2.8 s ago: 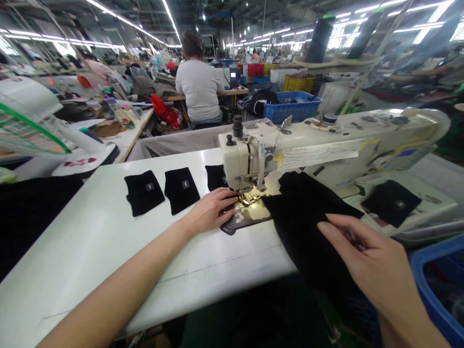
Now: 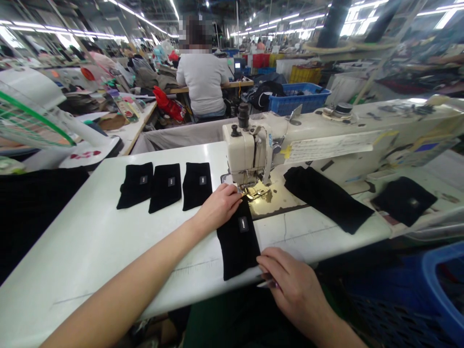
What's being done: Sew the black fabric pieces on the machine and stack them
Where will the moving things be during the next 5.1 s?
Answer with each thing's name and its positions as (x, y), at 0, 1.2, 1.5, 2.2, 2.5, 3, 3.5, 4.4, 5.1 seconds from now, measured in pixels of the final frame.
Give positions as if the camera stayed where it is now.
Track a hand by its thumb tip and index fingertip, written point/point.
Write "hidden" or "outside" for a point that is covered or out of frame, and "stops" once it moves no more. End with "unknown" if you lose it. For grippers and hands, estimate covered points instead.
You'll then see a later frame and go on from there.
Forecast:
black fabric piece with label: (238, 239) (238, 218) (236, 212) (232, 194) (229, 186) (222, 174) (219, 170) (188, 176) (188, 176)
black fabric piece with label: hidden hidden hidden hidden hidden (330, 197) (325, 193) (251, 284) (243, 255)
metal thread snips: (268, 281) (265, 263) (263, 254) (255, 227) (258, 229) (275, 230) (322, 206) (286, 258) (286, 280)
left hand: (242, 200)/(244, 199) (253, 269)/(262, 257) (251, 261)/(259, 248) (245, 233)/(252, 224) (243, 221)/(249, 212) (240, 206)/(245, 199) (238, 190)/(238, 191) (262, 242)/(263, 232) (241, 200)/(239, 203)
right hand: (276, 271)/(257, 263) (275, 262)/(258, 253) (271, 251)/(256, 245) (262, 226)/(250, 219) (267, 229)/(253, 220) (286, 229)/(269, 218) (314, 199)/(313, 195) (263, 249)/(255, 249) (268, 270)/(264, 262)

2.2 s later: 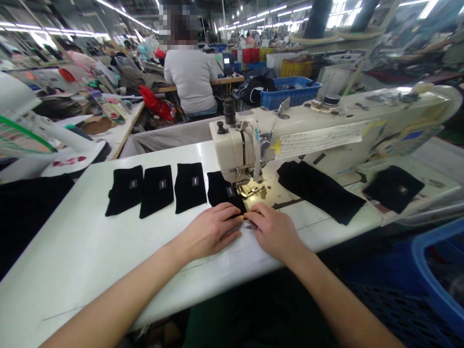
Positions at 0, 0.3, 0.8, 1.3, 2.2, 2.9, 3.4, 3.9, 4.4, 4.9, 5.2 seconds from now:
black fabric piece with label: (224, 193) (221, 186) (213, 173) (210, 170) (172, 179) stops
black fabric piece with label: hidden hidden (322, 191) (318, 187) (244, 286) (238, 255) (237, 249) (233, 243) (233, 240) (232, 239) (233, 235)
metal thread snips: (250, 225) (253, 228) (269, 227) (315, 200) (280, 255) (282, 277) (267, 278) (269, 281) (268, 280) (262, 274) (266, 280)
left hand: (240, 232)/(247, 223) (238, 220)/(243, 211) (234, 205)/(239, 198) (231, 189)/(231, 190) (255, 242)/(256, 231) (235, 199)/(233, 202) (234, 213)/(237, 209) (234, 205)/(239, 200) (233, 204)/(240, 199) (232, 202)/(239, 197) (235, 238)/(247, 230)
right hand: (257, 224)/(245, 217) (263, 227)/(248, 219) (280, 225)/(263, 215) (307, 194)/(306, 190) (257, 248)/(249, 248) (264, 267)/(260, 260) (275, 273)/(258, 267) (270, 267)/(256, 265) (269, 265)/(256, 264) (270, 265)/(255, 264) (274, 271)/(254, 260)

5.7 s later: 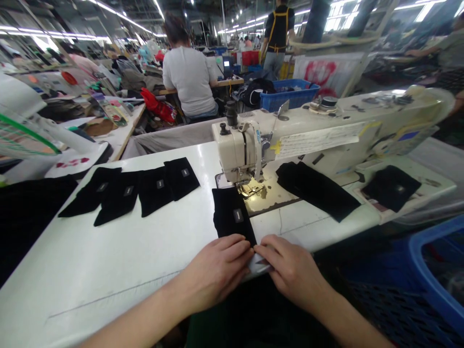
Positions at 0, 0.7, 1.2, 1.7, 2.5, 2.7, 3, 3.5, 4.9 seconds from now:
black fabric piece with label: (233, 217) (229, 200) (224, 189) (218, 178) (212, 171) (195, 174) (196, 178) stops
black fabric piece with label: hidden hidden (320, 190) (309, 183) (305, 232) (303, 254) (272, 275) (238, 247) (236, 236)
metal thread snips: (264, 264) (256, 233) (275, 207) (328, 188) hidden hidden hidden (284, 267) (269, 275)
left hand: (248, 269)/(258, 257) (245, 241)/(252, 231) (240, 224)/(247, 214) (237, 208)/(242, 201) (226, 189)/(230, 186) (216, 190)/(216, 192) (273, 243)/(270, 239) (237, 196)/(234, 204) (236, 199)/(240, 196)
right hand: (273, 260)/(255, 251) (261, 231)/(249, 225) (276, 206)/(267, 197) (320, 184)/(323, 178) unknown

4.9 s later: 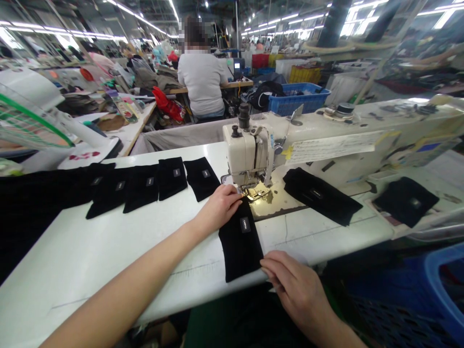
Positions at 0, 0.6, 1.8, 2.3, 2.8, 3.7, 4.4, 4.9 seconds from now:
black fabric piece with label: (240, 240) (240, 238) (236, 216) (234, 203) (231, 193) (223, 177) (217, 179) (212, 182)
metal thread snips: (273, 284) (272, 280) (266, 266) (260, 244) (252, 225) (261, 230) (314, 213) (323, 209)
left hand: (241, 202)/(245, 199) (240, 200)/(244, 197) (251, 266)/(259, 257) (249, 247)/(258, 240) (247, 230)/(252, 223) (240, 207)/(246, 201) (238, 207)/(244, 201) (221, 197)/(224, 186)
right hand: (273, 270)/(260, 265) (277, 267)/(260, 266) (276, 264)/(253, 248) (265, 238)/(249, 232) (257, 222)/(248, 217) (268, 228)/(255, 221) (300, 208)/(298, 198) (311, 207)/(307, 203)

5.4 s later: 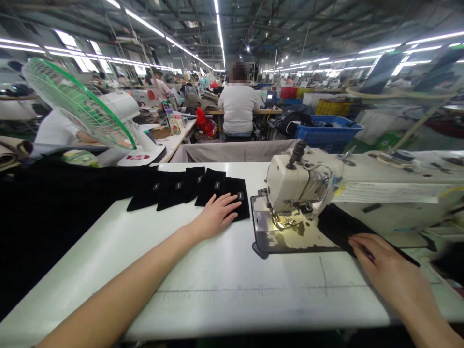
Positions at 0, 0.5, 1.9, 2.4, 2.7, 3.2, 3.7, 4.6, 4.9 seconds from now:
black fabric piece with label: (211, 186) (211, 186) (211, 186) (211, 186) (211, 186) (223, 181) (214, 184) (210, 185) (210, 185)
black fabric piece with label: (235, 199) (236, 204) (248, 250) (251, 257) (258, 272) outside outside stops
black fabric piece with label: hidden hidden hidden hidden hidden (365, 241) (365, 241) (362, 231) (376, 255)
metal thread snips: (368, 254) (339, 267) (288, 253) (296, 259) (297, 262) outside hidden hidden hidden
left hand: (237, 216)/(242, 205) (242, 185)/(244, 183) (247, 211)/(241, 211) (250, 214)/(245, 214) (265, 227)/(257, 227) (234, 194)/(234, 189) (227, 193)/(219, 182) (310, 252)/(308, 252) (317, 224)/(338, 267)
right hand: (355, 246)/(349, 242) (327, 258)/(321, 253) (275, 263)/(267, 255) (283, 270)/(270, 263) (276, 266)/(271, 264) outside unknown

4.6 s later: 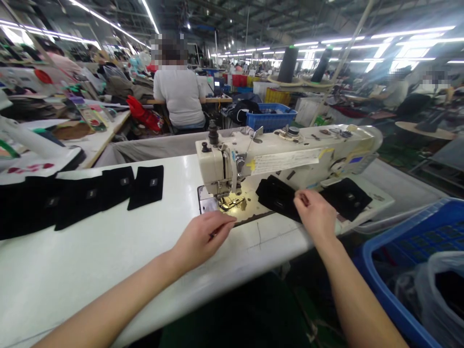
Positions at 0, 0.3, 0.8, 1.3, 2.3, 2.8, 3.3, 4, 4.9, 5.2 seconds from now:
black fabric piece with label: (281, 197) (277, 212) (232, 268) (209, 286) (212, 256) (213, 247) (214, 248) (214, 240) (211, 228) (210, 218)
metal thread snips: hidden hidden (285, 269) (261, 294) (242, 297) (244, 291) (243, 289) (245, 273) (242, 279) (236, 261)
left hand: (234, 225)/(238, 226) (237, 200)/(259, 229) (239, 242)/(241, 230) (211, 231)/(211, 228) (215, 216)/(217, 216) (216, 212)/(218, 212) (215, 212)/(219, 209) (211, 215)/(219, 206) (222, 276)/(232, 262) (222, 261)/(229, 248)
right hand: (300, 196)/(297, 196) (296, 238)/(282, 229) (263, 268)/(258, 250) (235, 299)/(236, 295) (246, 285)/(229, 281) (244, 278)/(231, 272) (244, 275)/(231, 272) (251, 269)/(233, 262) (246, 270)/(231, 263) (242, 256)/(229, 248)

